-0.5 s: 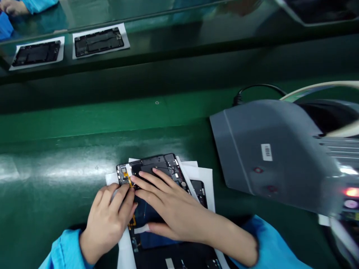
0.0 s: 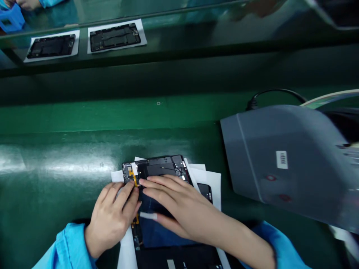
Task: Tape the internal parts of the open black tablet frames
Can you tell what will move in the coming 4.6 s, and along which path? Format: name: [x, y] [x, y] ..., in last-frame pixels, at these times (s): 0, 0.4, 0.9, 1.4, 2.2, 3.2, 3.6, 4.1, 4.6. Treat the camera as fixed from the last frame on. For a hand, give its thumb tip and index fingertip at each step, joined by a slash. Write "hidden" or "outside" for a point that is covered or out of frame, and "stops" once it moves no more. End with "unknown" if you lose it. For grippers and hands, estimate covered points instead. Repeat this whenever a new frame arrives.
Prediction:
small white tape strip: [148, 216] [135, 186] [136, 186] [137, 184] hidden hidden hidden hidden hidden
small white tape strip: [339, 234] [339, 234] [339, 234] [339, 234] [339, 234] [190, 195] [189, 189] [187, 185] [178, 187]
left hand: [137, 201]/[138, 191] [138, 201]/[139, 191] [139, 201]/[139, 190] [137, 199]/[136, 183] [132, 193]/[134, 178] [169, 175]/[171, 175] [174, 175]/[174, 173] [185, 175]/[183, 170] [183, 176]/[178, 168]
right hand: [151, 208]/[142, 192] [147, 186]/[139, 187] [148, 181]/[138, 187] [145, 183]/[141, 185] [335, 230]/outside [203, 198]/[193, 175] [199, 190]/[191, 171] [197, 185]/[186, 164] [180, 187]/[181, 166]

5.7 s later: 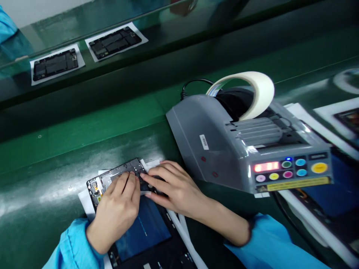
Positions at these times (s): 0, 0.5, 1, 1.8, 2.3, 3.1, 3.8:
small white tape strip: [145, 193] [144, 193] [161, 208] [143, 200] [142, 201] [136, 174] [141, 178]
left hand: [135, 192]/[138, 178] [134, 191]/[138, 177] [139, 184]/[140, 175] [137, 176]/[137, 173] [132, 194]/[135, 178] [132, 194]/[137, 179] [115, 205]/[113, 197]
right hand: [147, 190]/[142, 177] [145, 191]/[140, 177] [165, 209]/[155, 193] [141, 200]/[141, 175] [144, 199]/[140, 177] [143, 176]/[139, 173] [159, 212]/[152, 193]

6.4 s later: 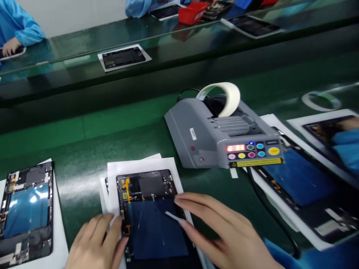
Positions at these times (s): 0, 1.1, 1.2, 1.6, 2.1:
small white tape strip: [173, 216] [127, 179] [127, 179] [127, 179] [126, 176]
right hand: [181, 213]/[172, 202] [130, 184]/[128, 181] [130, 183]/[128, 180] [135, 188]/[126, 177] [232, 183]/[241, 181]

